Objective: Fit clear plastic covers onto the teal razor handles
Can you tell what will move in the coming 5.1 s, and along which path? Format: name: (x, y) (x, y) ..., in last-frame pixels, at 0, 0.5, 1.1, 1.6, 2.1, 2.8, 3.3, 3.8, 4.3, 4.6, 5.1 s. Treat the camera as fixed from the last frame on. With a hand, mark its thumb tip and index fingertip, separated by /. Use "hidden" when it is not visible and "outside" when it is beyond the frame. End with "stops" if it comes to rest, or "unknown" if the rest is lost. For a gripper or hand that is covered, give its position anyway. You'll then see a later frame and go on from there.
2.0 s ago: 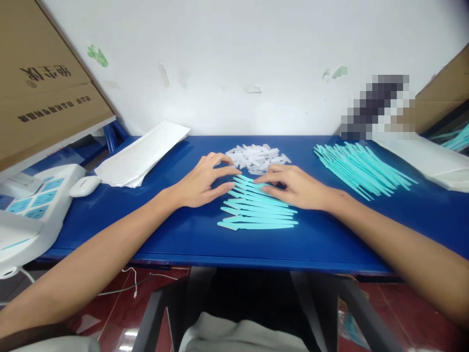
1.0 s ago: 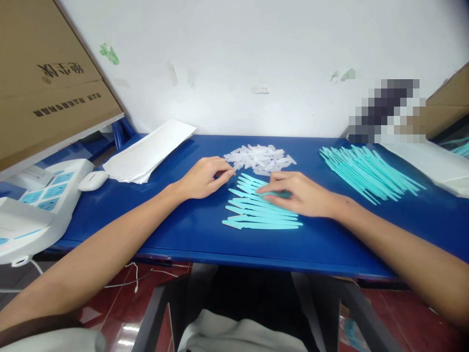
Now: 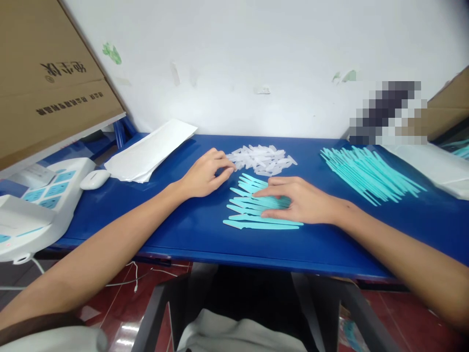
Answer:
teal razor handles: (254, 181) (254, 181) (254, 181) (258, 179) (264, 178) (263, 178) (265, 180) (261, 179) (267, 178) (270, 180) (278, 170)
right hand: (262, 218)/(252, 197) (269, 185)/(270, 187) (272, 186)/(271, 184) (272, 185)/(271, 183) (277, 183)/(275, 183) (276, 183)/(274, 183) (283, 180)/(278, 180) (287, 181)/(276, 183) (279, 182)/(274, 180) (283, 187)/(285, 188) (288, 182)/(300, 186)

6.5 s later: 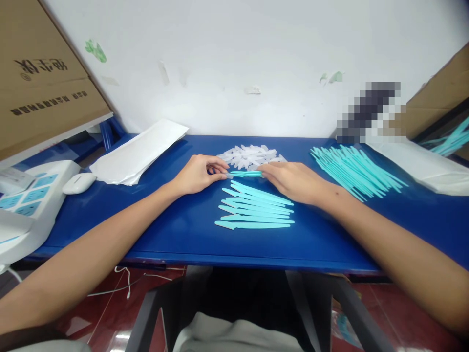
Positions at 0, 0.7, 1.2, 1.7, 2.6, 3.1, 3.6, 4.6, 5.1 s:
teal razor handles: (247, 174) (247, 173) (247, 174) (247, 175) (244, 167) (258, 167) (255, 178) (266, 182) (266, 182)
teal razor handle: hidden hidden hidden hidden (258, 194) (258, 194) (258, 194) (255, 192) (257, 157)
teal razor handle: hidden hidden hidden hidden (257, 190) (257, 190) (257, 190) (255, 184) (271, 154)
clear plastic cover: (229, 176) (231, 176) (230, 176) (231, 177) (231, 164) (243, 164) (243, 173) hidden hidden
left hand: (229, 177)/(229, 171) (232, 177)/(230, 171) (231, 176)/(232, 168) (232, 177)/(231, 171) (231, 159)/(224, 172) (211, 154)/(210, 161) (217, 170)/(221, 165) (221, 169)/(223, 169) (221, 159)/(219, 158)
right hand: (264, 176)/(260, 177) (264, 174)/(260, 174) (263, 175)/(257, 173) (264, 175)/(257, 173) (255, 170)/(249, 174) (268, 168)/(264, 174) (266, 183)/(270, 182) (273, 200)/(276, 200) (277, 168)/(277, 166)

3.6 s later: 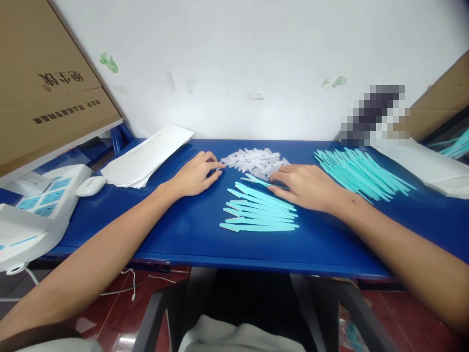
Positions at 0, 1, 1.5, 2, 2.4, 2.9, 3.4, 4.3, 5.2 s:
teal razor handles: (259, 181) (270, 185) stops
teal razor handle: (262, 197) (259, 195) (261, 161) (258, 161) (256, 165) (256, 165) (261, 164) (270, 167) (262, 185)
teal razor handle: (260, 193) (259, 187) (275, 158) (267, 157) (263, 164) (264, 157) (269, 147) (279, 148) (263, 167)
clear plastic cover: (222, 167) (224, 169) (226, 162) (229, 161) (229, 161) (236, 164) (243, 162) (254, 168) (246, 191)
left hand: (222, 173)/(225, 169) (226, 172)/(227, 172) (226, 163)/(224, 161) (230, 159)/(225, 162) (232, 158)/(226, 162) (237, 164)/(235, 162) (242, 170)/(244, 171) (237, 164)/(240, 165) (242, 163)/(238, 160)
right hand: (270, 186)/(274, 185) (277, 203)/(280, 203) (281, 171)/(281, 169) (282, 165)/(278, 163) (280, 169)/(276, 168) (281, 165)/(276, 166) (285, 158)/(280, 158) (293, 157)/(290, 162) (279, 171)/(275, 176)

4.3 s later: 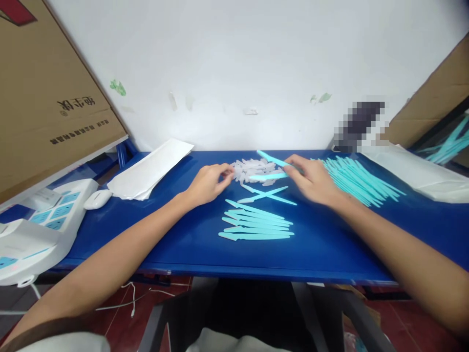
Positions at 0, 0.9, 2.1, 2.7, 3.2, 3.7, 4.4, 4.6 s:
teal razor handle: (266, 177) (259, 194) (259, 196) (265, 197) (257, 197) (252, 198) (252, 198) hidden
teal razor handle: (273, 159) (259, 178) (258, 189) (268, 192) (256, 194) (252, 193) (252, 193) hidden
teal razor handle: hidden hidden hidden hidden (252, 214) (252, 214) (249, 211) (252, 196)
teal razor handle: hidden hidden hidden hidden (248, 210) (248, 210) (245, 205) (248, 191)
clear plastic cover: (251, 178) (244, 200) hidden hidden hidden hidden hidden hidden
clear plastic cover: (232, 175) (238, 173) (244, 191) hidden hidden hidden hidden hidden
left hand: (235, 175)/(237, 175) (238, 174)/(235, 172) (235, 181)/(238, 178) (255, 200)/(254, 189) (245, 182)/(247, 181) (227, 183)/(242, 181) (222, 189)/(224, 191) (221, 185)/(221, 188)
right hand: (286, 167)/(284, 172) (274, 181)/(270, 185) (275, 187)/(277, 190) (280, 181)/(281, 181) (270, 198)/(272, 198) (263, 216)/(264, 213) (273, 217)/(278, 217) (273, 203)/(278, 205)

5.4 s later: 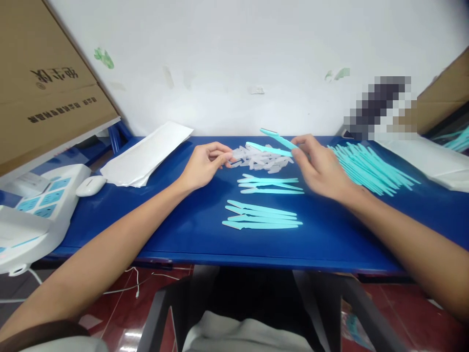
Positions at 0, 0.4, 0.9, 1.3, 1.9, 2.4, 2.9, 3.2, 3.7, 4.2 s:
teal razor handle: (270, 150) (267, 153) (265, 156) (264, 158) (263, 169) (265, 188) (272, 190) (265, 180) (264, 186) (265, 180)
teal razor handle: (280, 139) (280, 142) (279, 144) (277, 145) (273, 148) (268, 158) (270, 156) (268, 158) (266, 163) (268, 172)
clear plastic cover: (233, 157) (236, 154) (240, 154) (240, 156) (246, 170) (250, 195) (256, 199) (245, 186) (246, 193) hidden
clear plastic cover: hidden hidden hidden hidden (234, 165) (231, 170) (234, 155) (241, 157) (247, 162) (249, 174)
left hand: (236, 155)/(232, 155) (239, 154)/(232, 161) (240, 155)/(234, 161) (241, 155)/(235, 161) (232, 167)/(235, 162) (226, 173)/(231, 173) (233, 156)/(234, 153) (240, 159)/(237, 150) (245, 164)/(246, 160) (227, 151)/(226, 163)
right hand: (292, 150)/(287, 150) (290, 153)/(287, 158) (291, 154)/(289, 158) (290, 155)/(288, 160) (285, 158)/(280, 162) (280, 165)/(281, 172) (282, 164)/(280, 172) (281, 165)/(278, 172) (278, 169)/(275, 175) (280, 175)/(283, 180)

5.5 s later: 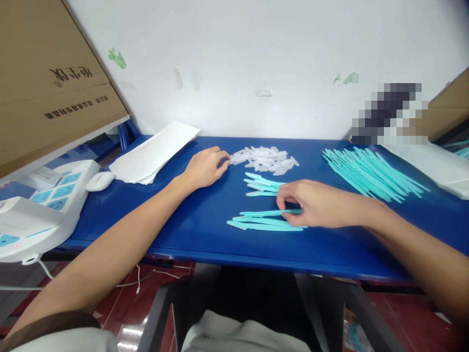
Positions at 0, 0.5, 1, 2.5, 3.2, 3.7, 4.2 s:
teal razor handle: (266, 214) (277, 149) (269, 161) (272, 167) (269, 170) (270, 183) (270, 183)
teal razor handle: (264, 212) (288, 147) (274, 156) (279, 150) (277, 156) (274, 160) (272, 163)
clear plastic cover: (230, 162) (234, 166) (232, 171) (256, 164) (252, 169) (253, 186) (253, 185)
clear plastic cover: hidden hidden hidden hidden (231, 166) (227, 168) (247, 153)
left hand: (228, 162)/(229, 161) (233, 167)/(233, 167) (230, 172)/(234, 173) (257, 161)/(247, 153) (223, 168)/(234, 172) (226, 164)/(224, 169) (241, 155)/(246, 154)
right hand: (286, 217)/(286, 214) (290, 167)/(288, 167) (290, 166)/(285, 166) (289, 164)/(286, 162) (289, 166)/(284, 162) (286, 168)/(288, 177) (285, 170)/(282, 178)

